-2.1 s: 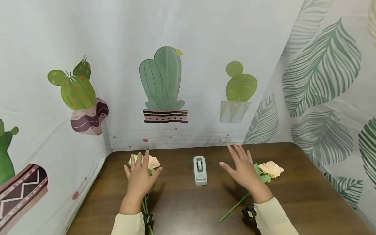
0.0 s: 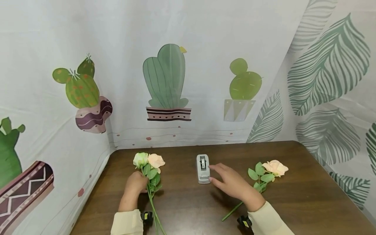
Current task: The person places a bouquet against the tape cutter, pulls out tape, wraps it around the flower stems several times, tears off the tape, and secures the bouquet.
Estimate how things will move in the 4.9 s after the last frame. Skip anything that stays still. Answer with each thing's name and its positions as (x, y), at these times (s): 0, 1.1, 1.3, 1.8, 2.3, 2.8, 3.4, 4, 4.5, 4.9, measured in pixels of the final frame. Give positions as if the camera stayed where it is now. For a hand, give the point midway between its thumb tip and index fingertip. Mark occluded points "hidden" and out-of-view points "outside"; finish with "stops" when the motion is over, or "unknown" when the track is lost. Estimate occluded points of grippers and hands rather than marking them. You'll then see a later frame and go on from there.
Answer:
pale green rose: (145, 179) (141, 178) (140, 178) (142, 174) (143, 175) (139, 173) (138, 169) (136, 168) (139, 165) (151, 164)
peach rose with leaves: (153, 182) (153, 182) (152, 182) (150, 179) (149, 178) (146, 177) (146, 175) (152, 183) stops
left hand: (142, 180) (139, 174) (138, 172) (140, 167) (135, 161) (138, 163) (138, 162) (137, 160) (141, 155) (151, 154)
right hand: (205, 171) (203, 176) (203, 176) (202, 177) (202, 178) (202, 178) (202, 178) (202, 179) (201, 179) (199, 180)

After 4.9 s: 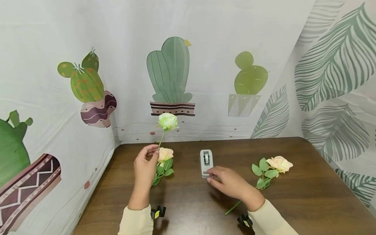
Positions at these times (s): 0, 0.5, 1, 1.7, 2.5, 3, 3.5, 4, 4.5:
pale green rose: (157, 153) (175, 154) (191, 159) (203, 163) (207, 164) (208, 165) (210, 164) stops
left hand: (155, 148) (171, 152) (187, 159) (198, 166) (199, 168) (181, 162) (157, 161) (153, 170) (151, 174)
right hand: (203, 175) (194, 174) (193, 170) (200, 163) (204, 161) (206, 159) (207, 158) stops

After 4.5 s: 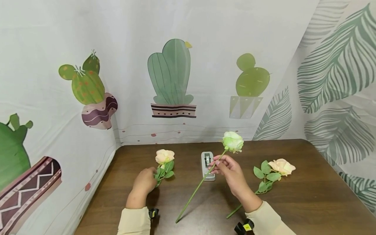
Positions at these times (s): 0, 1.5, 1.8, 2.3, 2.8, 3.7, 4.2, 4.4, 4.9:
pale green rose: (213, 166) (212, 168) (212, 168) (212, 168) (211, 168) (208, 171) (208, 171) (207, 169) (199, 164)
peach rose with leaves: (158, 178) (161, 173) (161, 168) (165, 163) (177, 163) (193, 167) (196, 169) (196, 170) (190, 166)
left hand: (151, 176) (155, 174) (159, 168) (165, 164) (176, 164) (193, 166) (197, 168) (198, 169) (194, 164)
right hand: (210, 160) (210, 161) (209, 161) (209, 161) (208, 162) (206, 164) (206, 164) (206, 164) (202, 168)

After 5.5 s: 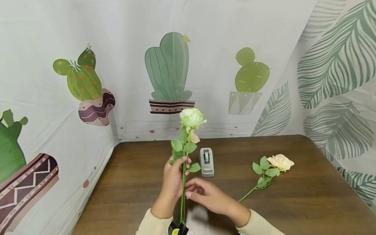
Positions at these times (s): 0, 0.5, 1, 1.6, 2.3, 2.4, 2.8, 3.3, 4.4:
pale green rose: (186, 155) (182, 155) (173, 152) (171, 153) (188, 140) (185, 140) (177, 146) (177, 147) (173, 151)
peach rose with leaves: (183, 159) (180, 159) (170, 154) (167, 154) (180, 141) (178, 142) (171, 149) (172, 151) (169, 153)
left hand: (182, 156) (179, 156) (170, 147) (166, 146) (178, 151) (183, 153) (183, 151) (184, 153) (179, 153)
right hand: (181, 191) (178, 202) (182, 187) (187, 184) (195, 174) (194, 175) (191, 179) (189, 178) (205, 176)

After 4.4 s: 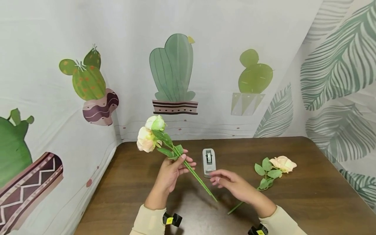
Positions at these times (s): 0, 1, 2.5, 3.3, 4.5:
right hand: (208, 176) (242, 174) (271, 176) (265, 174) (260, 168)

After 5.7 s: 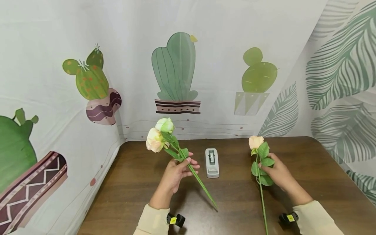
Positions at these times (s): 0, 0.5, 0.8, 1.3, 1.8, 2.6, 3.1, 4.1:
pale green rose: (182, 154) (183, 155) (186, 155) (190, 157) (198, 160) (207, 164) (207, 166) (200, 162)
peach rose with leaves: (179, 155) (180, 156) (183, 156) (186, 157) (193, 161) (203, 165) (203, 168) (195, 163)
peach rose with leaves: (258, 170) (251, 166) (243, 164) (231, 161) (225, 161) (215, 161) (213, 164) (204, 159)
left hand: (188, 156) (190, 158) (193, 159) (196, 161) (204, 167) (211, 174) (211, 176) (206, 168)
right hand: (255, 160) (248, 155) (241, 153) (228, 151) (223, 151) (213, 153) (210, 155) (207, 153)

